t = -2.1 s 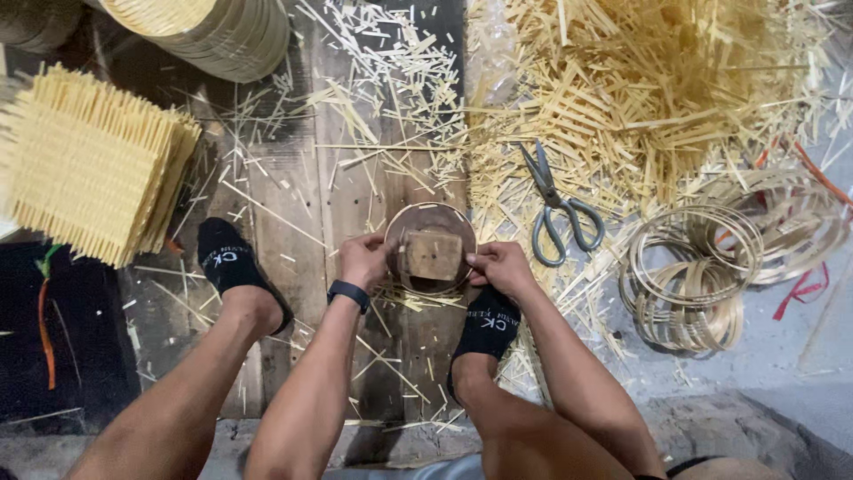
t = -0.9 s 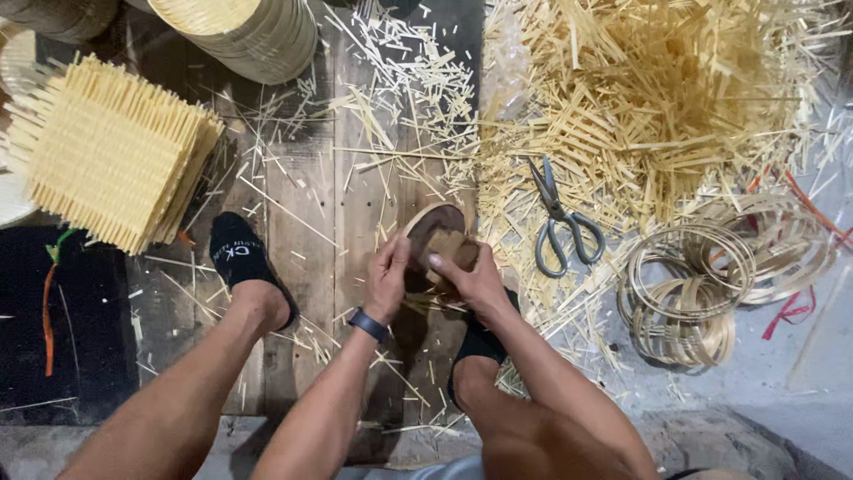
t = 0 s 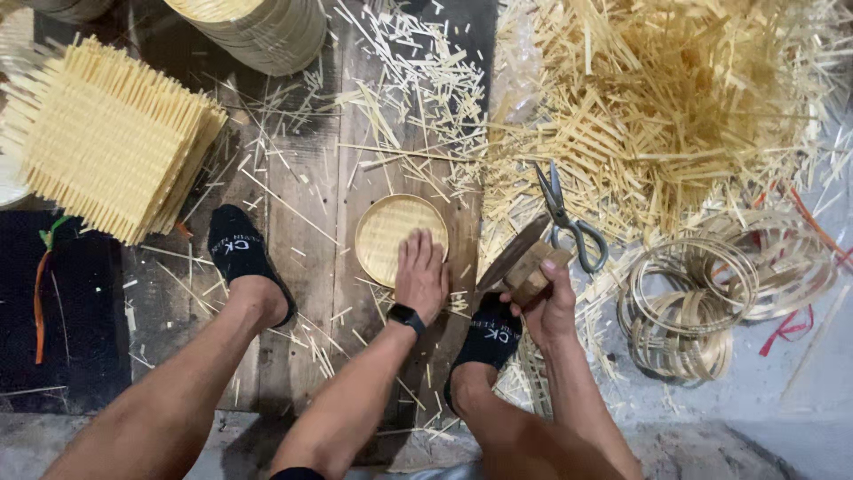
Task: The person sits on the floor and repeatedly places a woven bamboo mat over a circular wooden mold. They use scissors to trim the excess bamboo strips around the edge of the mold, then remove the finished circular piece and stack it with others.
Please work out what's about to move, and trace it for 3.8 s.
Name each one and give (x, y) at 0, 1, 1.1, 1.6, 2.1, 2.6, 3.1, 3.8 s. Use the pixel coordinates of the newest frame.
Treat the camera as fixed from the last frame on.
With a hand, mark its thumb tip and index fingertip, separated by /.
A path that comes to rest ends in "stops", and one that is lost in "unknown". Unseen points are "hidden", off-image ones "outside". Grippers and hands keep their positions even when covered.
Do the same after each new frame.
round wooden mold with block handle: (524, 260) (504, 261) (497, 261) (429, 219) (418, 230) (417, 224) hidden hidden
round woven bamboo tray: (401, 240) outside outside outside stops
woven bamboo mat: (104, 136) (104, 136) (104, 136) (104, 136) (105, 108) (235, 123) (427, 224) (455, 226)
left hand: (444, 266)/(434, 240) (236, 15)/outside (238, 20)/outside (393, 218)/(391, 206) (154, 164)/(126, 152) (235, 189)/(221, 195) (393, 250)/(371, 224) (338, 220)/(323, 205)
right hand: (550, 264)/(523, 259) (526, 262)/(508, 265) (519, 262)/(502, 263) (479, 224)/(449, 226) (461, 252)/(446, 254) (498, 236)/(481, 234) (463, 231)/(468, 221) (630, 258)/(658, 251)

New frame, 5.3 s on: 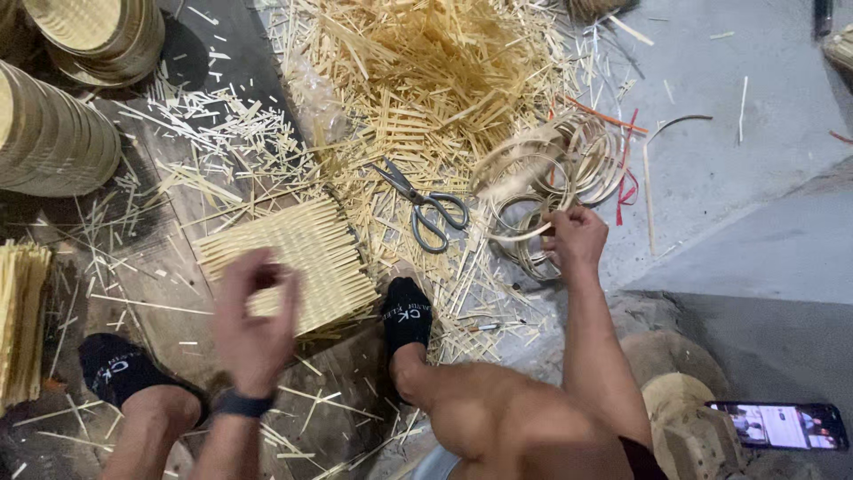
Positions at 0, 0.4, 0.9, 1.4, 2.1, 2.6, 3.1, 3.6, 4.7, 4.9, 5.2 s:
thin bamboo hoop: (522, 216) (574, 215) (402, 225) (332, 336) (266, 275) (283, 299) (239, 261) (247, 261) (289, 258) (293, 260) (297, 258)
thin bamboo hoop: (514, 165) (452, 153) stops
left hand: (286, 277)/(267, 257) (380, 279)/(374, 260) (365, 234)/(379, 232) (205, 206)/(245, 284) (154, 229)/(180, 246) (198, 236)/(206, 265) (146, 261)/(175, 268) (146, 268)/(167, 262) (248, 275)/(239, 275) (252, 274)/(240, 272) (256, 276)/(246, 275)
right hand: (555, 213)/(559, 218) (599, 187)/(603, 193) (399, 226)/(404, 192) (270, 275)/(268, 264) (299, 174)/(288, 206) (281, 207)/(300, 233) (299, 209)/(284, 222) (294, 219)/(292, 207) (325, 232)/(329, 223) stops

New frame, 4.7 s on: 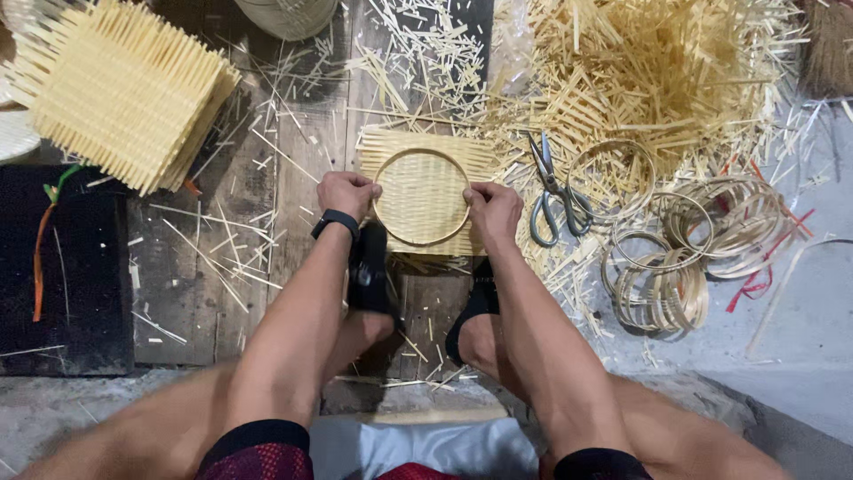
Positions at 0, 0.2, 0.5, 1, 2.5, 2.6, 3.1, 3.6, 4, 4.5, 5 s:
round wooden mold with block handle: hidden hidden hidden hidden (453, 200) (450, 170) (429, 210) (430, 205) (436, 203) (441, 202) (436, 212)
woven bamboo mat: (422, 192) (422, 192) (422, 192) (425, 199) (472, 167) (485, 193) (449, 205) (444, 188) (448, 192) (452, 193) (448, 199)
thin bamboo hoop: (421, 196) (423, 200) (426, 198) (425, 207) (458, 183) (453, 188) (429, 212) (430, 205) (436, 204) (441, 203) (436, 212)
gray metal scissors: (552, 189) (552, 189) (552, 189) (552, 189) (552, 189) (552, 189) (544, 204) (543, 239) (501, 214) (495, 204) (507, 208)
left hand: (377, 189)/(368, 185) (379, 191)/(370, 182) (380, 193)/(371, 187) (392, 187)/(384, 178) (450, 177)/(445, 148) (447, 205)/(450, 188) (452, 243)/(434, 178) (451, 237)/(458, 173) (458, 229)/(422, 175) (448, 235)/(439, 173) (449, 239)/(453, 185)
right hand: (469, 192)/(475, 185) (471, 191)/(475, 187) (472, 191)/(475, 191) (449, 213)/(457, 223) (632, 163)/(646, 173) (646, 209)/(659, 207) (541, 243)/(562, 225) (524, 247)/(541, 249) (506, 233)/(527, 212) (505, 221)/(525, 216) (515, 222)/(537, 213)

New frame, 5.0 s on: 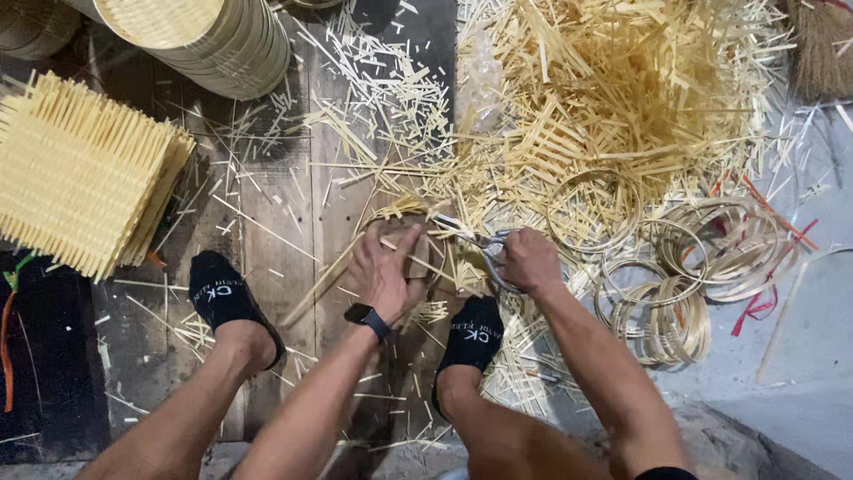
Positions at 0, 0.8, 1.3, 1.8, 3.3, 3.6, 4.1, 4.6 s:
woven bamboo mat: (403, 253) (408, 255) (400, 258) (400, 254) (396, 259) (398, 259) (401, 263) (413, 268)
gray metal scissors: (481, 243) (471, 235) (461, 235) (459, 232) (465, 242) (454, 237) (498, 231) (512, 219)
left hand: (418, 281)/(418, 228) (429, 291)/(432, 241) (427, 286)/(429, 232) (417, 277)/(390, 222) (428, 297)/(417, 236) (423, 296)/(426, 239) (373, 237)/(358, 225) (389, 244)/(380, 230)
right hand: (490, 256)/(514, 245) (478, 251)/(505, 241) (476, 253)/(505, 243) (484, 247)/(503, 241) (482, 253)/(502, 245) (469, 251)/(491, 236) (493, 264)/(511, 246) (450, 255)/(455, 258)

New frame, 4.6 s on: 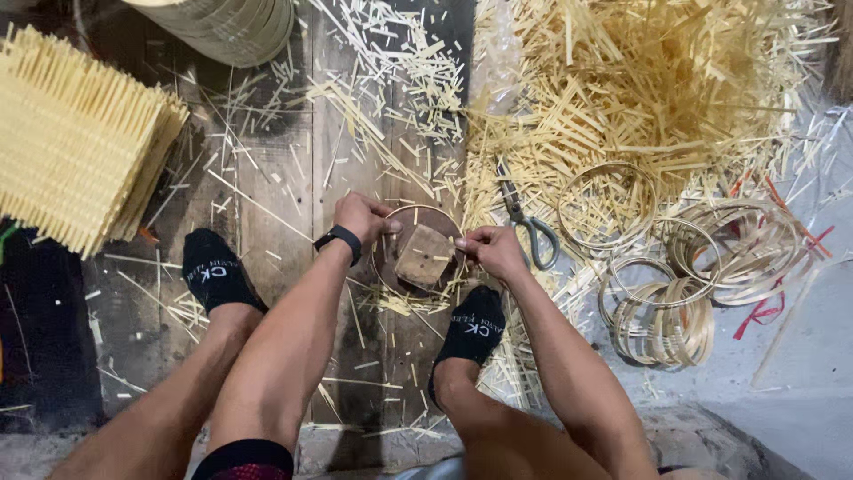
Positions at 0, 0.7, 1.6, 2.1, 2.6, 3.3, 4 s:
round wooden mold with block handle: (420, 253) (422, 243) (420, 218) (442, 228) (478, 240) (519, 240) (518, 237)
woven bamboo mat: (420, 253) (422, 242) (420, 219) (428, 206) (405, 210) (375, 208) outside
thin bamboo hoop: (418, 251) (423, 243) (421, 221) (431, 208) (407, 212) (375, 209) outside
left hand: (395, 228)/(387, 213) (431, 195)/(424, 192) (391, 252)/(384, 246) (420, 213)/(408, 188) (353, 187)/(363, 183) (404, 258)/(403, 234) outside
right hand: (458, 242)/(463, 245) (459, 230)/(464, 234) (459, 243)/(462, 246) (425, 252)/(465, 217) (498, 258)/(490, 218) (501, 258)/(548, 223) (501, 256)/(548, 219)

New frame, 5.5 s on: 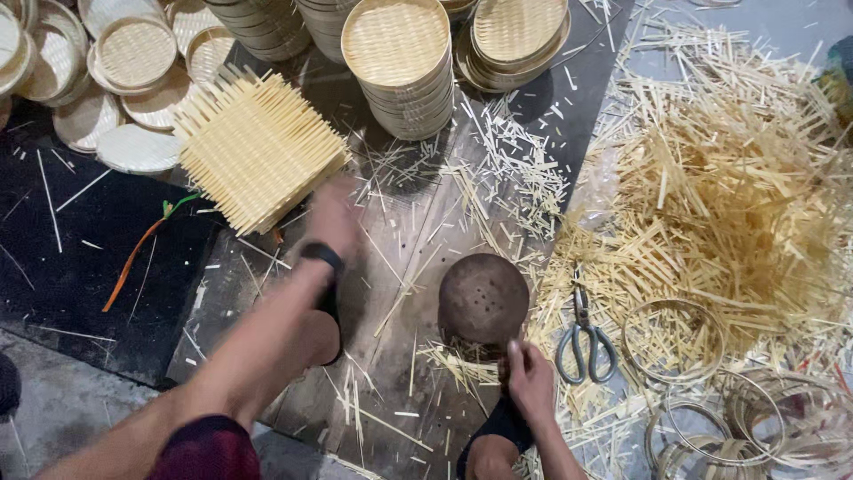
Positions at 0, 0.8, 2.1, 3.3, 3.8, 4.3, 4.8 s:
thin bamboo hoop: (672, 341) (672, 341) (672, 341) (672, 341) (703, 351) (721, 380) (827, 463)
woven bamboo mat: (259, 149) (291, 173) (305, 77) (501, 304) (506, 307) (537, 310) (537, 310)
woven bamboo mat: hidden (272, 163) (327, 193) stops
left hand: (356, 214)/(352, 194) (305, 234)/(299, 199) (333, 258)/(340, 221) (451, 293)/(438, 279) (459, 294)/(442, 271) (461, 262)/(425, 221) (574, 354)/(567, 332)
right hand: (511, 346)/(507, 348) (499, 362)/(502, 358) (527, 347)/(519, 349) (533, 325)/(543, 312) (661, 380)/(675, 374) (700, 414)/(693, 401) (843, 477)/(838, 462)

